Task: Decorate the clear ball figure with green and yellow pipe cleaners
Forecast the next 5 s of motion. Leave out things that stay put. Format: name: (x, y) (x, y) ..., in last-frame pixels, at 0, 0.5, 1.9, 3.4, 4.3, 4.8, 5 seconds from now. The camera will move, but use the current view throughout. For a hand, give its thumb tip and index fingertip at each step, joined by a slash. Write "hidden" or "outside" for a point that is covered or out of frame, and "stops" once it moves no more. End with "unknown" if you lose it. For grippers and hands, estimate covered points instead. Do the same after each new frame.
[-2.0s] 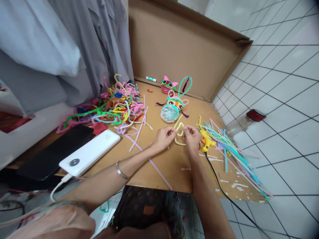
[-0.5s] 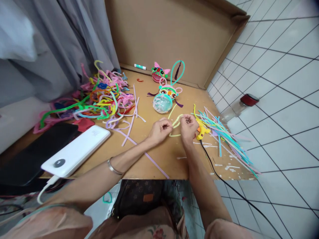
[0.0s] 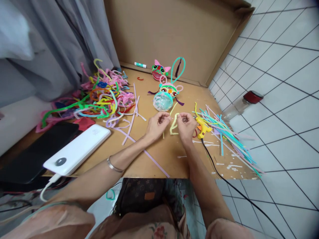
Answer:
looped yellow pipe cleaner: (173, 124) (168, 127) (169, 125) (174, 119) (169, 107) stops
left hand: (171, 119)/(170, 117) (169, 119)/(171, 118) (167, 118)/(168, 120) (170, 117)/(169, 125) (167, 115)/(167, 119) stops
right hand: (179, 115)/(178, 117) (174, 117)/(173, 118) (173, 116)/(172, 119) (181, 114)/(179, 117) (171, 117)/(169, 120) (168, 118)/(166, 121) (169, 118)/(166, 121)

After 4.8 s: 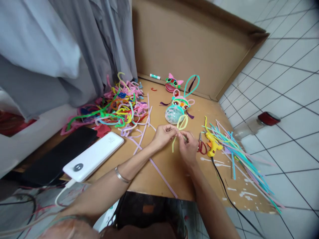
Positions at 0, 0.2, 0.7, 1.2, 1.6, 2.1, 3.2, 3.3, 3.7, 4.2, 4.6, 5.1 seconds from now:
looped yellow pipe cleaner: (182, 122) (182, 124) (183, 123) (183, 123) (182, 127) (178, 136) (177, 140) (177, 140) (176, 140) (183, 133) (184, 132) (186, 134)
left hand: (179, 131)/(178, 134) (179, 131)/(178, 134) (180, 131)/(177, 136) (178, 131)/(178, 134) (173, 134)/(173, 137) (173, 138)/(171, 141) (181, 132)/(179, 137) (181, 132)/(179, 137) (182, 133)/(179, 136) (181, 129)/(179, 133) (183, 135)/(179, 137) (184, 137)/(180, 139)
right hand: (181, 134)/(178, 136) (181, 134)/(178, 136) (183, 134)/(179, 135) (183, 134)/(179, 135) (180, 135)/(179, 135) (182, 135)/(178, 134) (183, 133)/(181, 131) (183, 134)/(180, 132) (183, 135)/(179, 135) (191, 132)/(188, 130) (193, 131)/(190, 128) (194, 130)/(190, 131)

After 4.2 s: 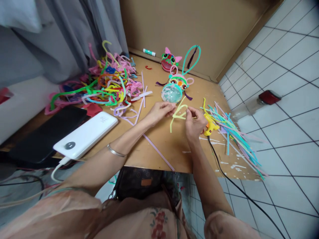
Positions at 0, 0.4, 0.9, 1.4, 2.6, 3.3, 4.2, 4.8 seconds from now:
looped yellow pipe cleaner: (180, 112) (181, 110) (183, 112) (179, 108) (184, 102) (185, 104) (184, 103) (178, 115)
left hand: (178, 107)/(176, 112) (180, 113)/(176, 116) (181, 115)/(177, 117) (174, 110)/(172, 114) (180, 107)/(176, 110) (177, 109)/(175, 114) (180, 109)/(176, 113) (172, 114)/(172, 119)
right hand: (188, 110)/(185, 109) (191, 109)/(188, 106) (192, 108)/(188, 110) (180, 112)/(184, 106) (177, 112)/(179, 111) (179, 109)/(183, 117) (180, 109)/(178, 113) (181, 111)/(180, 114)

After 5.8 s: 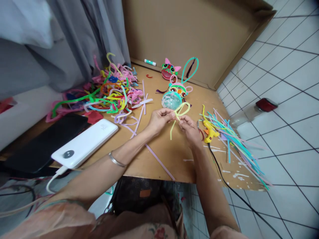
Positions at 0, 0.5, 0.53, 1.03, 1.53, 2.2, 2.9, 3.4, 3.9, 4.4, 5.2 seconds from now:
looped yellow pipe cleaner: (182, 109) (184, 110) (184, 110) (183, 110) (180, 107) (178, 129) (185, 112) (188, 120) (185, 114) (181, 111) (180, 114)
right hand: (178, 121)/(177, 121) (178, 118)/(177, 120) (178, 118)/(177, 121) (178, 119)/(176, 122) (182, 118)/(180, 122) (180, 121)/(181, 124) (181, 121)/(184, 118) (184, 117)/(182, 114) (178, 119)/(179, 118) (177, 120)/(178, 121) (175, 120)/(176, 125)

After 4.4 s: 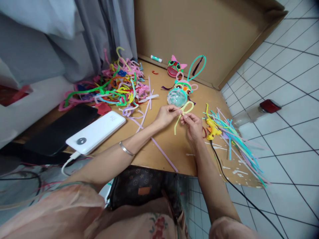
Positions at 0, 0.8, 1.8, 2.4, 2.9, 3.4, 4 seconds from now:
looped yellow pipe cleaner: (187, 108) (186, 110) (182, 103) (183, 119) (184, 120) (190, 117) (192, 117)
left hand: (184, 112)/(180, 114) (182, 113)/(179, 117) (183, 106)/(175, 114) (182, 119)/(181, 123) (186, 123)/(183, 125) (187, 120)/(181, 123) (188, 119)/(184, 121)
right hand: (183, 116)/(183, 117) (180, 115)/(181, 121) (186, 115)/(186, 113) (184, 115)/(183, 117) (185, 115)/(186, 117) (191, 113)/(190, 110) (185, 116)/(187, 116)

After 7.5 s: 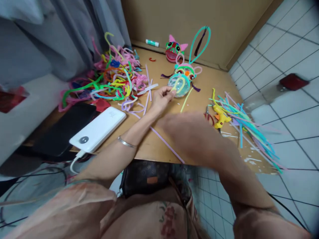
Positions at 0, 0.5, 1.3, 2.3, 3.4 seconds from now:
looped yellow pipe cleaner: (178, 85) (177, 85) (187, 89) (187, 91) (188, 93)
straight yellow pipe cleaner: (184, 104) (189, 108) (184, 105) (184, 107) (186, 110)
left hand: (177, 90)/(174, 95) (175, 90)/(171, 88) (183, 94)/(179, 94) (184, 96)/(182, 93) (184, 97)/(183, 95)

